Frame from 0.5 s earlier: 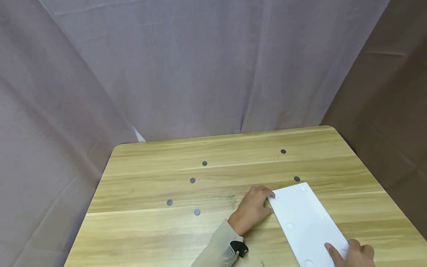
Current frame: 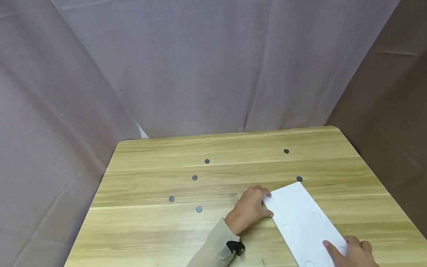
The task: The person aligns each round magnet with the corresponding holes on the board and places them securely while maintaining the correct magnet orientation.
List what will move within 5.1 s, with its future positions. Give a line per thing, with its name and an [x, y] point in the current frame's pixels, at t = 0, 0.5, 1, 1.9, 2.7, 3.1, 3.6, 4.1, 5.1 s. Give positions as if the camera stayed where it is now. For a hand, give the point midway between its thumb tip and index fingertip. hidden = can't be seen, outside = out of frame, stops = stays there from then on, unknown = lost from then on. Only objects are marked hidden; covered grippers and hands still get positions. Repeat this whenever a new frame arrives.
white rectangular board with round holes: [305, 224] [297, 224] [286, 220] [274, 215] [258, 204] [253, 202] [248, 197] [245, 193] [244, 192]
left hand: [278, 206] [268, 208] [258, 213] [248, 219] [236, 220] [232, 218] [228, 216] [223, 212] [221, 206]

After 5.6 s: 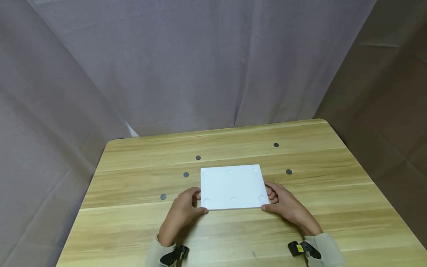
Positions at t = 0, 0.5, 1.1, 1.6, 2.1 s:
left hand: [212, 201] [208, 201] [207, 196] [206, 195] [200, 193]
right hand: [268, 192] [263, 190] [263, 183] [262, 169] [259, 165]

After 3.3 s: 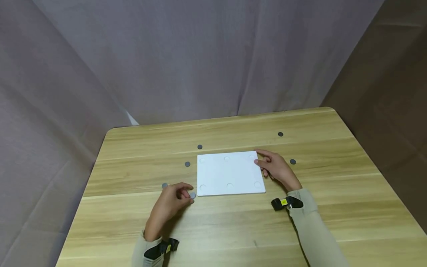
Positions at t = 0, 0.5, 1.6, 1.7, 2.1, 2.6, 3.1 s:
round dark gray magnet: [193, 195] [193, 195] [194, 196] [194, 196] [194, 191] [195, 185] [201, 185]

